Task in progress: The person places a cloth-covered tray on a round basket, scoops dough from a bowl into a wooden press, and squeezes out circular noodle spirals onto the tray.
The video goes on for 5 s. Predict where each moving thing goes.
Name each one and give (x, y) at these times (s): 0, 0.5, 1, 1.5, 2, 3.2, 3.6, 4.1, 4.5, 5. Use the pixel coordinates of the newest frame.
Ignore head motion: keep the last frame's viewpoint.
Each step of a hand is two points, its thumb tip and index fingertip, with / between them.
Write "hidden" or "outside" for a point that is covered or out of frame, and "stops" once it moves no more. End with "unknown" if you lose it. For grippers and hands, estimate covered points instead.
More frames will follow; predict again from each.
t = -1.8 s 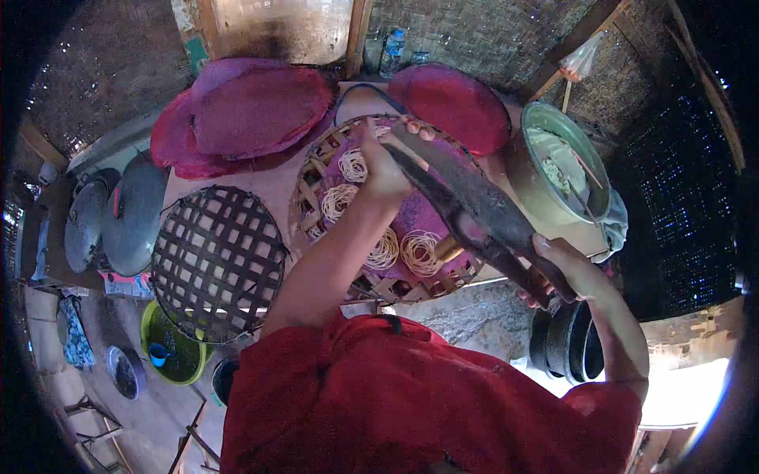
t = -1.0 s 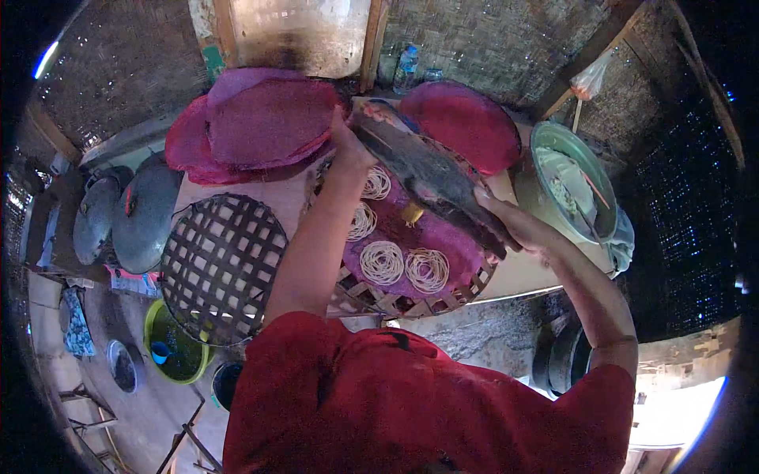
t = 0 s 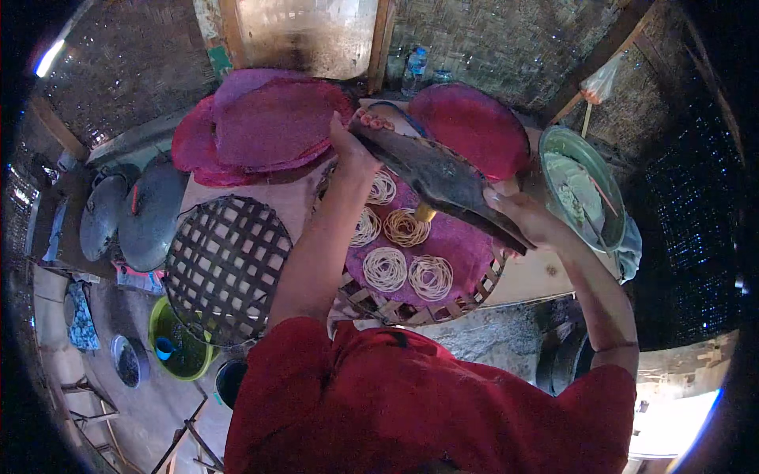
wooden press half with brass nozzle: (434, 199) (443, 201) (487, 225) (491, 224) (481, 223) (435, 242) (456, 148) (325, 6) (98, 144) (371, 112)
wooden press handle with white plunger: (446, 175) (459, 184) (500, 211) (504, 210) (488, 211) (537, 220) (606, 187) (421, 95) (238, 210) (414, 185)
long knife-like dough spatula: (585, 216) (585, 216) (585, 216) (585, 216) (585, 216) (585, 216) (589, 218) (594, 221) (595, 212) (585, 197)
left hand: (338, 113)/(356, 115) (347, 94)/(374, 103) (410, 124)/(432, 131) (414, 118)/(434, 130) (403, 129)/(418, 144) (425, 270)/(443, 252) (483, 160)/(489, 141) (370, 34)/(358, 31) (129, 168)/(117, 154) (424, 128)/(386, 91)
right hand: (487, 195)/(486, 229) (511, 202)/(498, 242) (543, 225)/(535, 268) (546, 229)/(543, 271) (522, 228)/(519, 262) (522, 210)/(546, 122) (673, 212)/(672, 209) (593, 224)/(597, 220) (602, 226)/(600, 224) (591, 205)/(582, 197)

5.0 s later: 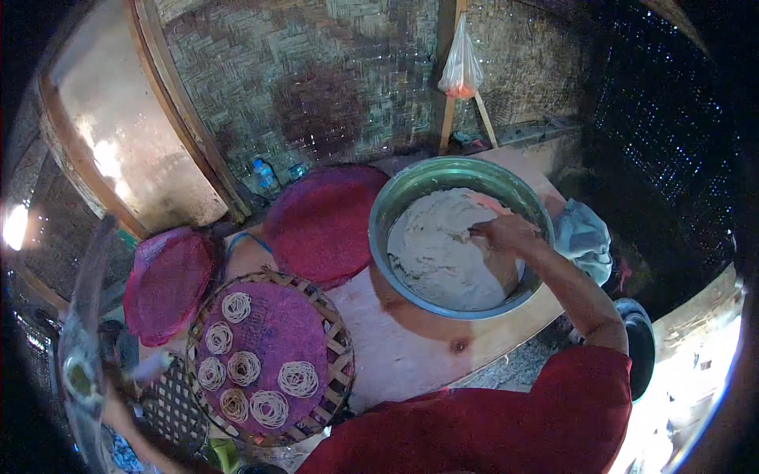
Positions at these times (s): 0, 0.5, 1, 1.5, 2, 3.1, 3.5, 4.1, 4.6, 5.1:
wooden press half with brass nozzle: (81, 377) (379, 211) (434, 190) (393, 165) (396, 176) (423, 162) (260, 160) (285, 348) (286, 380) (219, 389)
wooden press handle with white plunger: (136, 379) (276, 226) (315, 209) (288, 223) (287, 217) (310, 219) (345, 281) (358, 325) (256, 370) (280, 309)
long knife-like dough spatula: (478, 235) (520, 222) (513, 190) (520, 207) (524, 205) (469, 218) (467, 260) (490, 281) (490, 281) hidden
left hand: (123, 351)/(108, 334) (383, 218)/(380, 190) (435, 206)/(425, 166) (429, 183)/(420, 162) (421, 191)/(408, 165) (435, 170)/(423, 148) (287, 180)/(293, 165) (284, 351)/(271, 329) (306, 406)/(305, 384) (100, 299)/(144, 234)
right hand: (494, 239)/(478, 234) (565, 231)/(542, 217) (540, 214)/(514, 187) (555, 230)/(540, 198) (565, 234)/(549, 206) (487, 251)/(478, 225) (454, 269)/(449, 239) (358, 335)/(346, 281) (276, 406)/(236, 334) (308, 384)/(283, 388)

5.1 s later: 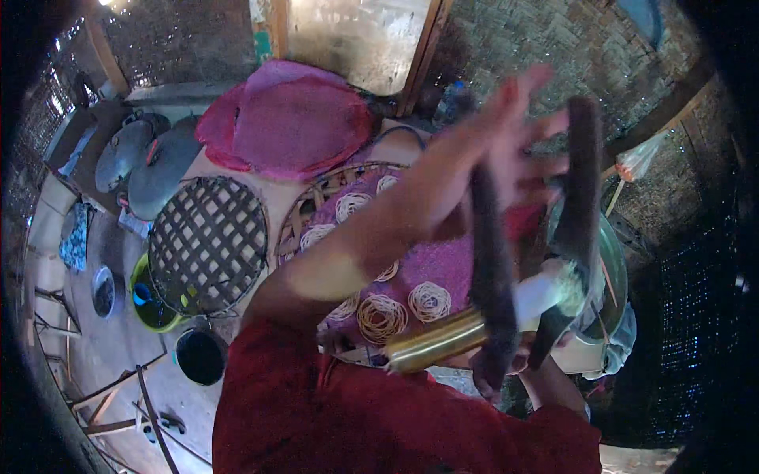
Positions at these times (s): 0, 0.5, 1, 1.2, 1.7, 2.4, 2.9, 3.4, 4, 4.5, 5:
wooden press half with brass nozzle: (492, 302) (439, 210) (438, 193) (449, 204) (446, 207) (475, 241) (492, 242) (490, 248) (471, 207) (483, 194) (479, 201)
wooden press handle with white plunger: (575, 255) (474, 181) (467, 161) (477, 173) (471, 182) (500, 219) (516, 224) (509, 228) (490, 191) (497, 176) (491, 183)
left hand: (496, 82)/(546, 91) (397, 99)/(430, 105) (372, 80)/(402, 78) (373, 92)/(408, 87) (366, 100)/(399, 96) (413, 129)/(437, 133) (417, 125)/(447, 133) (414, 131)/(441, 139) (411, 104)/(427, 112) (410, 93)/(424, 98) (403, 101)/(418, 107)
right hand: (549, 326)/(484, 318) (520, 218)/(476, 237) (510, 202)/(484, 221) (525, 214)/(497, 235) (514, 221)/(492, 241) (538, 238)/(507, 262) (554, 248)/(535, 287) (548, 258)/(534, 292) (526, 209)/(503, 244) (535, 193)/(528, 238) (530, 199)/(526, 240)

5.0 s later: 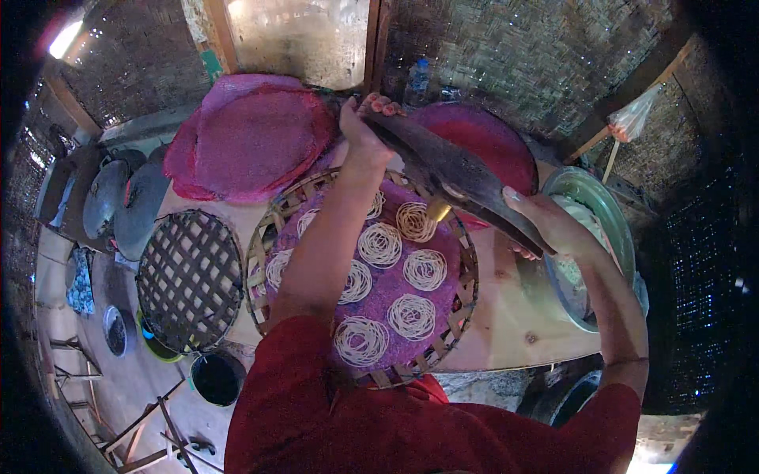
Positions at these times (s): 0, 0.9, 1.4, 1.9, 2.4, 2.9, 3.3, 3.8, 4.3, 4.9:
wooden press half with brass nozzle: (451, 198) (162, 378) (177, 404) (162, 392) (158, 394) (228, 296) (309, 233) (301, 233) (305, 238) (211, 263)
wooden press handle with white plunger: (463, 175) (162, 365) (177, 392) (163, 381) (152, 381) (234, 266) (319, 211) (312, 209) (313, 216) (228, 223)
round red mesh cloth: (489, 145) (489, 145) (466, 88) (366, 247) (355, 271) (340, 300) stops
right hand: (509, 190)/(511, 237) (469, 209)/(470, 201) (505, 84)/(494, 68) (395, 352)/(371, 333) (393, 374)/(376, 356) (336, 335)/(342, 311) (346, 225)/(362, 277) (346, 226)/(382, 283) (348, 237)/(388, 282) (298, 264)/(334, 314)

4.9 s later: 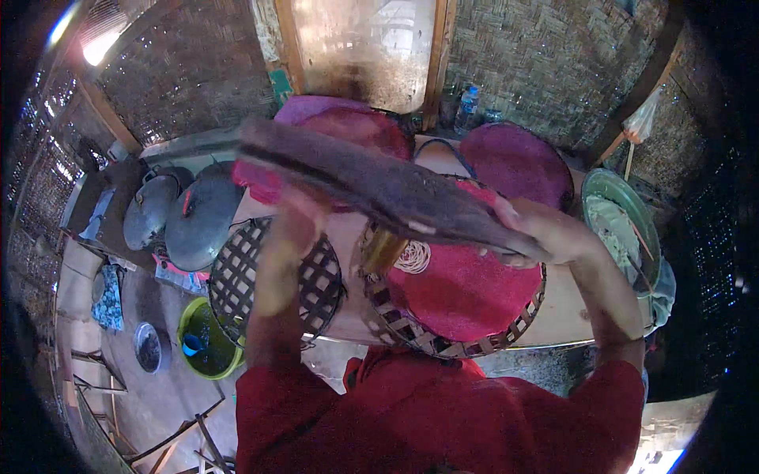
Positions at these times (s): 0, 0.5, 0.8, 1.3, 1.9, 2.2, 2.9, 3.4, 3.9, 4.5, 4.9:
wooden press half with brass nozzle: (401, 223) (462, 322) (502, 287) (584, 173) (633, 120) (629, 167) (637, 205) (650, 177) (631, 162) (586, 133) (190, 343)
wooden press handle with white plunger: (413, 193) (433, 291) (555, 230) (656, 201) (625, 161) (585, 149) (601, 166) (604, 171) (579, 167) (567, 160) (348, 273)
long knife-like dough spatula: (638, 270) (638, 270) (638, 270) (632, 262) (626, 252) (627, 265) (666, 231) (661, 222) (641, 216) (624, 260) (624, 260)
left hand: (328, 195)/(351, 167) (473, 287)/(475, 260) (496, 274)/(495, 250) (606, 184)/(605, 166) (638, 141)/(639, 124) (631, 166)/(629, 151) (637, 209)/(639, 195) (654, 186)/(651, 173) (634, 166)/(631, 153) (578, 142)/(560, 116) (192, 359)/(197, 303)
right hand: (493, 207)/(492, 256) (471, 282)/(456, 234) (543, 240)/(538, 178) (698, 227)/(695, 221) (623, 266)/(626, 258) (628, 270)/(625, 265) (668, 255)/(669, 234) (657, 242)/(667, 224) (649, 253)/(651, 236) (540, 286)/(539, 276) (614, 255)/(618, 245)

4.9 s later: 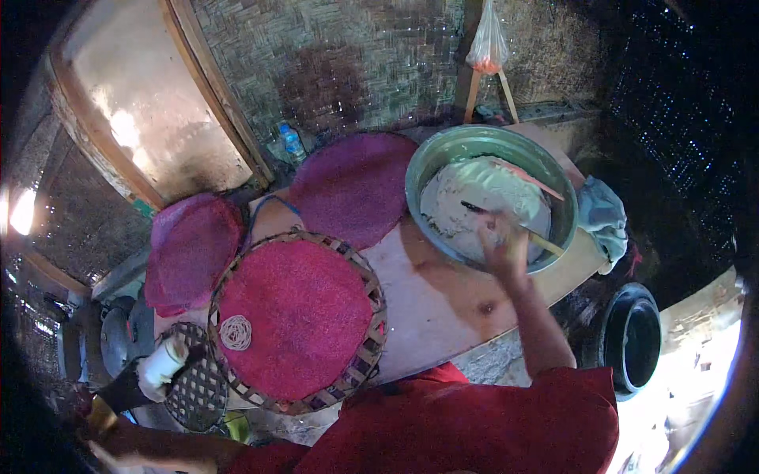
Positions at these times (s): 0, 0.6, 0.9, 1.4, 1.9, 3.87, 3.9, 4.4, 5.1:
wooden press half with brass nozzle: (85, 415) (182, 303) (240, 336) (251, 347) (197, 277) (249, 244) (249, 242) (242, 232) (253, 237)
wooden press handle with white plunger: (145, 377) (312, 314) (262, 303) (247, 324) (198, 237) (247, 222) (247, 220) (243, 210) (258, 221)
left hand: (86, 419)/(84, 402) (201, 315)/(202, 305) (253, 355)/(239, 323) (266, 369)/(266, 344) (121, 200)/(139, 179) (194, 204)/(202, 198) (195, 204)/(203, 197) (188, 194)/(195, 189) (190, 192)/(202, 186)
right hand: (474, 237)/(474, 223) (345, 319)/(351, 365) (284, 330)/(278, 295) (266, 355)/(276, 321) (238, 248)/(249, 295) (245, 222)/(275, 246) (245, 221)/(274, 246) (245, 213)/(275, 247) (277, 224)/(295, 255)

